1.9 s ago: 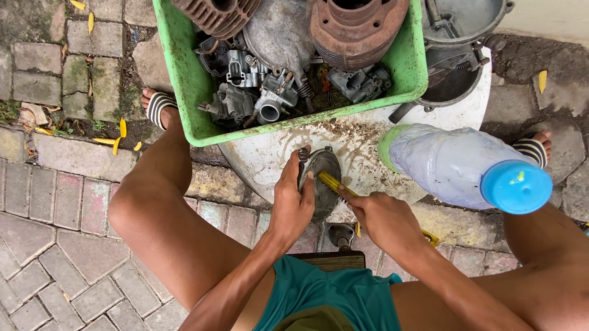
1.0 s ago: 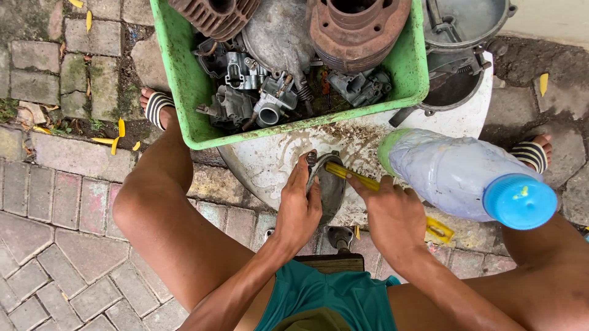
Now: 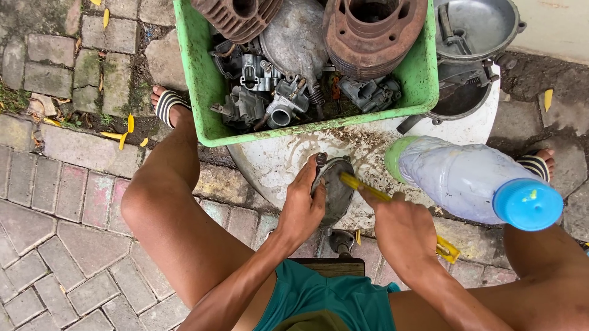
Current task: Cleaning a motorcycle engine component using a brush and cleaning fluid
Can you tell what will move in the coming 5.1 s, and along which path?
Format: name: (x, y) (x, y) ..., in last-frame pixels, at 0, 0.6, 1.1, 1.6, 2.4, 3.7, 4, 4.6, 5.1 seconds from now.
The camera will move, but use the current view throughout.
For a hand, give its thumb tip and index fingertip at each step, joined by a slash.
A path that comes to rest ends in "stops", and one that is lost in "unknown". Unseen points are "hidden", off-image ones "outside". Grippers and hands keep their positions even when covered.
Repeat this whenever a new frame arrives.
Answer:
grimy round metal engine cover: (335, 188) (336, 187) (334, 192) (325, 186) (327, 186) (570, 134) (524, 128) (449, 130) (458, 163)
yellow-handled brush: (394, 208) (392, 225) (393, 215) (383, 216) (366, 186) (574, 209) (521, 194) (478, 183) (503, 206)
plastic bottle with blue cap: (464, 178) (464, 178) (464, 178) (464, 178) (464, 178) (454, 172) (429, 170) (349, 168) (354, 171)
left hand: (317, 188)/(313, 157) (317, 185)/(312, 154) (315, 181)/(314, 153) (309, 167)/(307, 148) (307, 166)/(305, 155) (429, 206)/(404, 142) (413, 176)/(423, 152) (350, 169)/(341, 146) (401, 276)/(394, 253)
right hand: (385, 211)/(365, 196) (376, 226)/(365, 227) (377, 212)/(367, 208) (367, 224)/(370, 197) (356, 205)/(369, 184) (557, 185)/(581, 191) (508, 173)/(517, 171) (456, 170)/(470, 164) (478, 195)/(493, 192)

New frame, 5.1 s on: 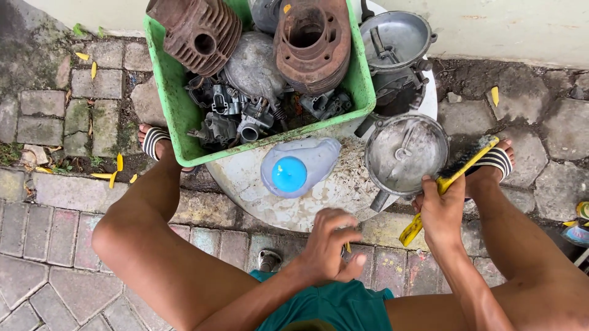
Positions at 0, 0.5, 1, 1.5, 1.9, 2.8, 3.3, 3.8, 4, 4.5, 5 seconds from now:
yellow-handled brush: (447, 186) (434, 193) (428, 189) (474, 157) (430, 75) (466, 78) (578, 253) (442, 244) (364, 267) (331, 218) (332, 213)
silver round engine cover with lever arm: (395, 40) (395, 40) (395, 40) (395, 40) (395, 38) (448, 35) (515, 204) (332, 284) (285, 263) (287, 201) (287, 198)
left hand: (363, 256)/(357, 238) (379, 178)/(371, 170) (381, 163)/(361, 149) (395, 163)/(391, 141) (401, 99)/(384, 85) (455, 92)/(424, 64) (455, 308)/(427, 177) outside/(302, 284) (262, 295)/(262, 261) (272, 224)/(265, 204) (262, 203)/(264, 209)
right hand: (426, 179)/(437, 175) (420, 187)/(429, 182) (403, 181)/(420, 188) (436, 154)/(449, 143) (410, 87)/(411, 54) (462, 68)/(468, 49) (546, 273)/(543, 255) (387, 302)/(384, 292) (325, 277)/(319, 275) (331, 212)/(309, 217) (333, 207)/(310, 212)

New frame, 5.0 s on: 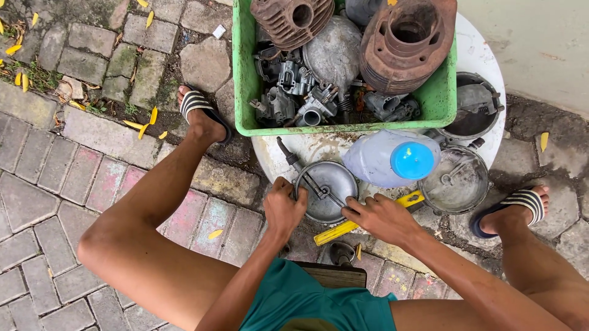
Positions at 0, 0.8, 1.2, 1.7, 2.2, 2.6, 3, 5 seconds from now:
yellow-handled brush: (368, 217) (386, 221) (415, 202) (418, 188) (451, 195) (409, 224) (385, 191) (382, 182)
plastic bottle with blue cap: (390, 158) (390, 158) (390, 158) (414, 156) (430, 162) (428, 160) (428, 160) (456, 184)
silver round engine cover with lever arm: (326, 191) (334, 203) (338, 204) (338, 204) (338, 204) (340, 202) (337, 196) (333, 193)
left hand: (299, 190)/(298, 197) (312, 197)/(309, 178) (362, 189)/(336, 137) (385, 180)/(377, 140) (398, 194)/(389, 157) (338, 188)/(335, 168) (331, 172)/(334, 167) (412, 207)/(412, 182)
right hand: (371, 211)/(345, 211) (392, 219)/(357, 213) (411, 207)/(407, 175) (410, 185)/(430, 152) (440, 204)/(464, 150) (416, 245)/(408, 224) (401, 217)/(389, 192) (459, 202)/(494, 156)

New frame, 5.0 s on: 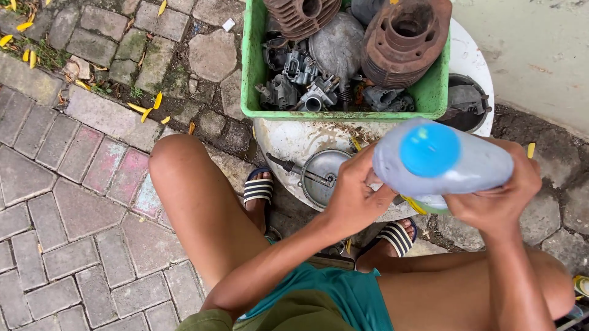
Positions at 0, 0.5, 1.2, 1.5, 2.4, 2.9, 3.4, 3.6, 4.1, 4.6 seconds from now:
plastic bottle with blue cap: (440, 167) (433, 227) (430, 238) (430, 246) (438, 252) (438, 254) (432, 254) (432, 252) (433, 249) (429, 257)
left hand: (400, 187)/(401, 163) (405, 221)/(410, 227) (402, 222)/(410, 225) (406, 235)/(410, 237) (416, 232)/(420, 231) (415, 233)/(416, 239) (411, 232)/(410, 239) (412, 232)/(409, 237) (411, 228)/(412, 234) (408, 236)/(407, 244)
right hand: (443, 186)/(475, 145) (403, 223)/(413, 188) (394, 218)/(398, 184) (396, 229)/(397, 200) (411, 225)/(413, 206) (404, 227)/(411, 209) (395, 225)/(400, 205) (393, 223)/(398, 206) (398, 224)/(400, 203) (409, 231)/(403, 207)

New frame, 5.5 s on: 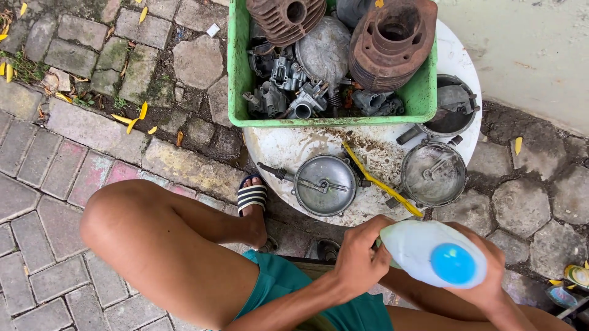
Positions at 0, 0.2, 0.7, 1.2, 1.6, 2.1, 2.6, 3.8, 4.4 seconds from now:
yellow-handled brush: (375, 182) (375, 182) (375, 182) (375, 182) (375, 181) (374, 178) (374, 197) (364, 196) (355, 192)
plastic bottle with blue cap: (429, 252) (464, 241) (431, 162) (414, 141) (406, 143) stops
left hand: (394, 238)/(397, 230) (415, 213)/(424, 203) (396, 141)/(415, 125) (385, 138)/(393, 117) (373, 142)/(375, 114) (334, 162)/(322, 142) (300, 177)/(300, 165) (302, 171)/(304, 167) (302, 170)/(305, 168)
right hand: (435, 268)/(454, 231) (459, 224)/(456, 212) (426, 162)/(447, 132) (412, 155)/(444, 129) (383, 189)/(388, 181) (382, 187)/(380, 177) (368, 198)/(359, 188) (354, 198)/(343, 194) (359, 193)/(341, 184)

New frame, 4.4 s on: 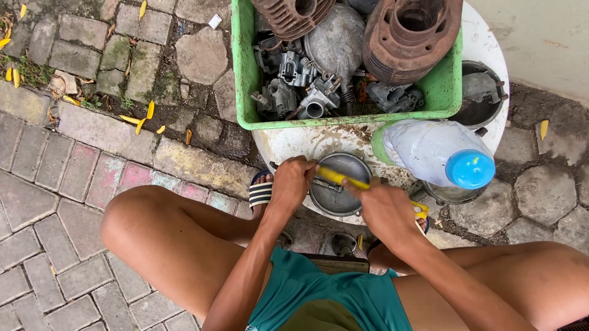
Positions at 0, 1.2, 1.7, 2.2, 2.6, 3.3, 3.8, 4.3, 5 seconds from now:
yellow-handled brush: (370, 190) (370, 191) (388, 193) (397, 192) (392, 198) (386, 192) (397, 207) (393, 213) (402, 215)
left hand: (316, 172)/(318, 169) (316, 169)/(318, 172) (318, 169)/(319, 169) (318, 169)/(319, 171) (318, 167)/(319, 169) (319, 168)/(318, 170) (318, 169)/(317, 171) (318, 171)/(315, 173) (319, 182)/(313, 180)
right hand: (377, 198)/(358, 188) (373, 201)/(355, 193) (386, 200)/(367, 191) (394, 197)/(374, 193) (377, 198)/(379, 204) (380, 192)/(372, 192) (390, 211)/(384, 214) (386, 218)/(381, 222) (399, 223)/(378, 211)

